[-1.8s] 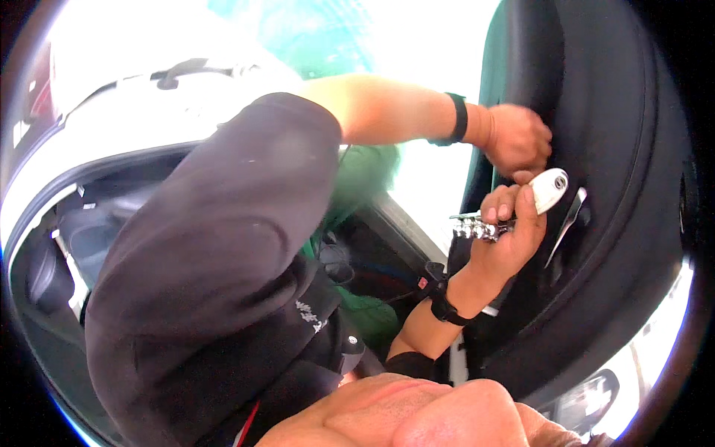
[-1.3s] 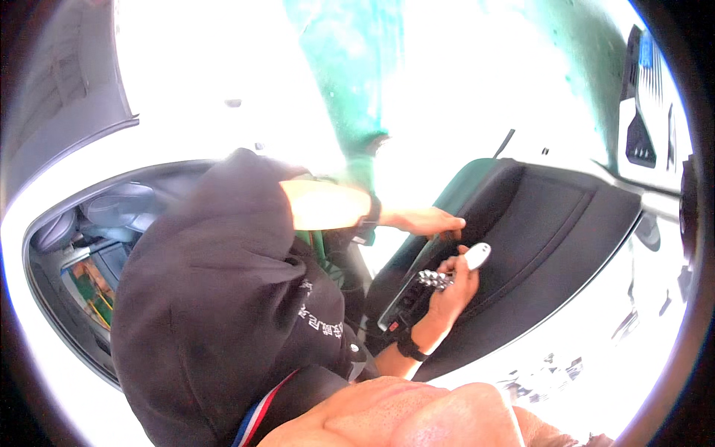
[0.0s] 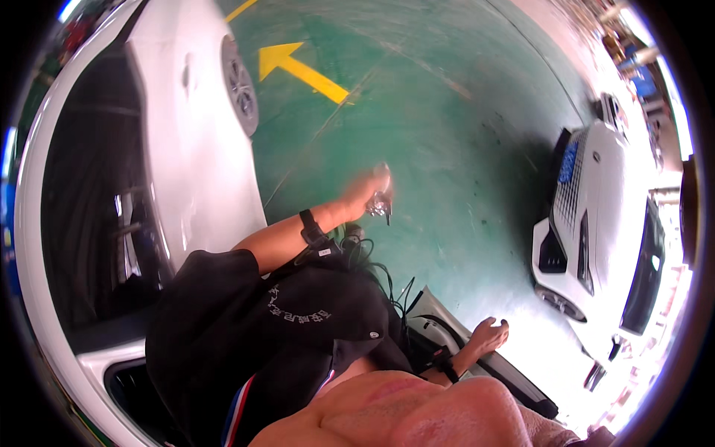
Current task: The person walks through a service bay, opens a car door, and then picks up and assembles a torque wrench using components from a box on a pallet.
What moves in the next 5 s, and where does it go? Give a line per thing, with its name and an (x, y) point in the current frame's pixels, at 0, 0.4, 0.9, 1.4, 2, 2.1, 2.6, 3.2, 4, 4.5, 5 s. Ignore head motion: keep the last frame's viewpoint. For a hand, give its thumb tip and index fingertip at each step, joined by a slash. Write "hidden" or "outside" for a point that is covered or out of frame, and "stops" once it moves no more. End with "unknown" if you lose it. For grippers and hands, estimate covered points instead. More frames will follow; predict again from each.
car keys with white fob and metal keychain: (381, 199) (436, 153) (451, 168) (450, 266) (442, 387) (438, 411) outside outside outside outside outside
white car's driver door: (480, 360) (429, 388) (316, 397) (256, 383) stops
left hand: (386, 171)/(390, 181) (441, 135)/(441, 146) (468, 161)/(462, 169) (458, 266)/(451, 271) (446, 383)/(438, 385) (436, 402)/(429, 404) outside outside outside unknown
right hand: (496, 321)/(505, 322) (481, 332)/(479, 335) (391, 305)/(391, 311) (302, 322)/(296, 322) (421, 386)/(418, 390) (428, 397)/(425, 399) outside/(415, 446) outside outside outside outside

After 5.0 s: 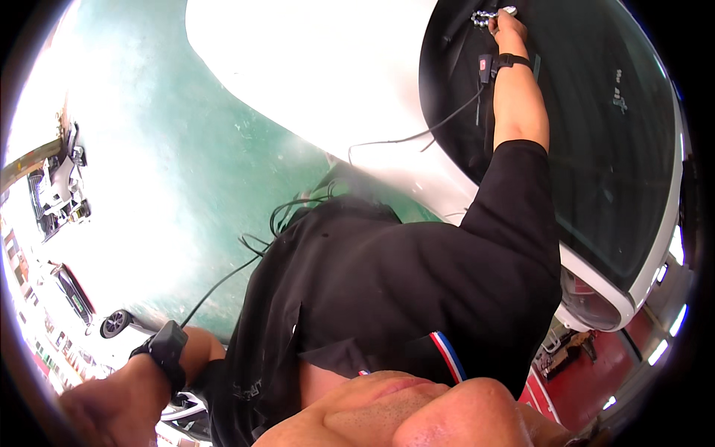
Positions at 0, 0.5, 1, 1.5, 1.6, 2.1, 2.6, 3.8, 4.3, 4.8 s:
right hand: (498, 10)/(498, 15) (502, 14)/(499, 18) (497, 24)/(491, 24) (229, 78)/(236, 74) (207, 91)/(213, 86) (129, 163)/(134, 161) (124, 143)/(129, 137) (131, 152)/(132, 150) (126, 233)/(127, 230) (150, 258)/(149, 255)

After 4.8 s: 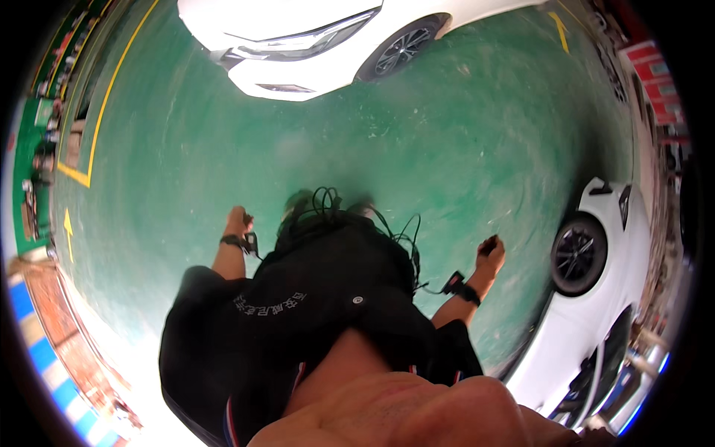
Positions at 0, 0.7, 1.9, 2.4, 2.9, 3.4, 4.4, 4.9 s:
left hand: (244, 212)/(244, 216) (279, 158)/(280, 160) (330, 370)/(330, 369) (314, 385)/(315, 384) (250, 385)/(249, 384) (181, 367)/(181, 368) (139, 331)/(140, 333) (137, 314)/(136, 315)
right hand: (499, 235)/(495, 236) (513, 249)/(509, 252) (297, 216)/(301, 219) (214, 268)/(216, 269) (164, 299)/(166, 297) (192, 315)/(191, 317) (154, 325)/(154, 325) (158, 365)/(158, 363)

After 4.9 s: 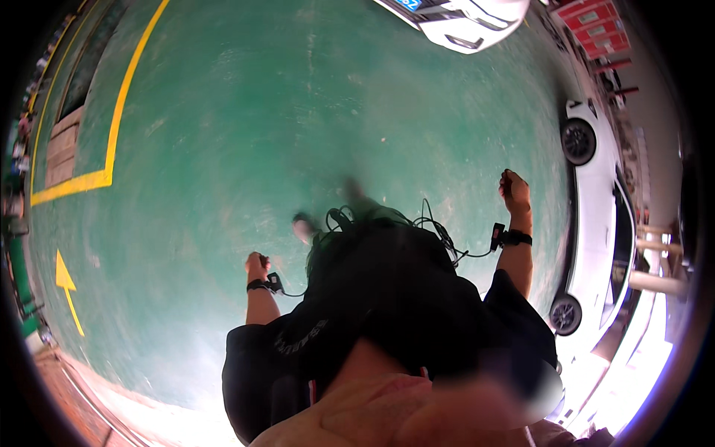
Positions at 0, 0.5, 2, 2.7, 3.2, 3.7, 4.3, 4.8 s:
left hand: (259, 254)/(260, 256) (262, 260)/(262, 261) (427, 96)/(424, 99) (440, 89)/(440, 93) (470, 63)/(470, 66) (499, 39)/(499, 41) (511, 24)/(510, 26) (537, 19)/(533, 18)
right hand: (509, 174)/(505, 174) (510, 212)/(507, 212) (523, 253)/(520, 254) (563, 162)/(562, 162) (570, 154)/(569, 154) (564, 136)/(564, 136) (573, 85)/(572, 85) (570, 79)/(570, 78)

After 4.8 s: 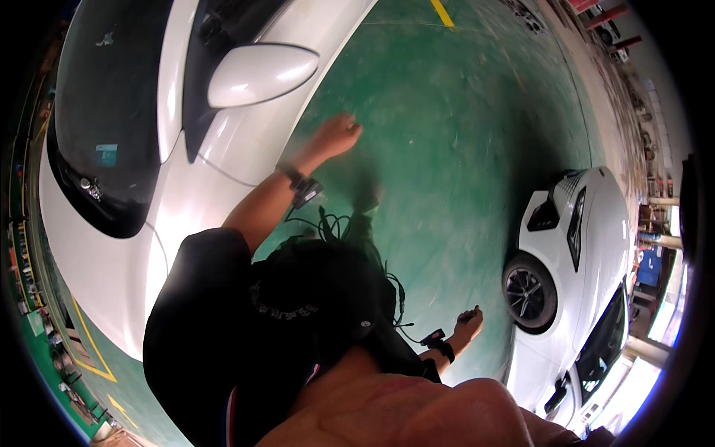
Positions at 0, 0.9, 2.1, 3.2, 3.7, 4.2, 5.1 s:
white car's driver door: (263, 78) (279, 50) (374, 29) (438, 46) (462, 27) (449, 43) (410, 91)
left hand: (360, 128)/(352, 122) outside (442, 37)/(433, 35) (483, 56)/(476, 55) (495, 35)/(496, 37) (517, 53)/(520, 63) (515, 54)/(518, 58)
right hand: (479, 309)/(477, 310) (545, 108)/(543, 111) outside outside outside outside (200, 50)/(205, 54)

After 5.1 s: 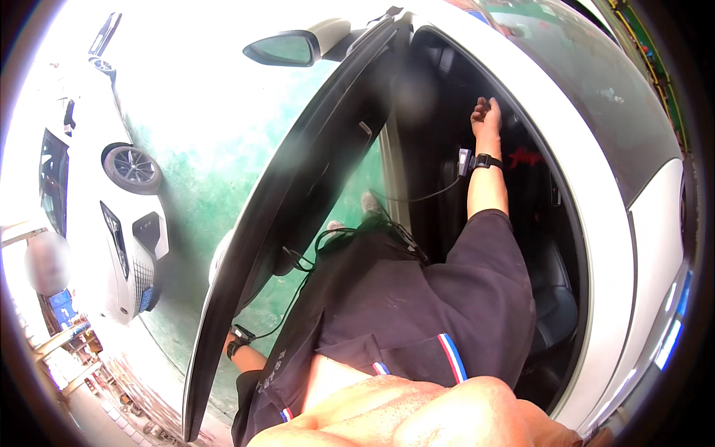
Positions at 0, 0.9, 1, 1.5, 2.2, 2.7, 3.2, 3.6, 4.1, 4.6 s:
white car's driver door: (290, 207) (260, 207) (255, 201) (244, 206) (244, 217) (247, 214) (247, 234) (388, 260) (411, 266) (411, 266)
left hand: (218, 321)/(216, 321) (217, 317)/(217, 316) (212, 310)/(211, 308) (204, 295)/(202, 292) (187, 295)/(183, 289) (190, 283)/(194, 278) (225, 323)/(218, 315) (258, 350)/(263, 346) (209, 318)/(209, 321) (212, 313)/(217, 314)
right hand: (493, 99)/(483, 98) (475, 113)/(467, 114) (459, 136)/(451, 139) (418, 234)/(412, 234) (397, 294)/(390, 293) (333, 341)/(328, 338) (252, 380)/(251, 373) (245, 373)/(246, 368) (255, 320)/(255, 317) (270, 234)/(270, 232)

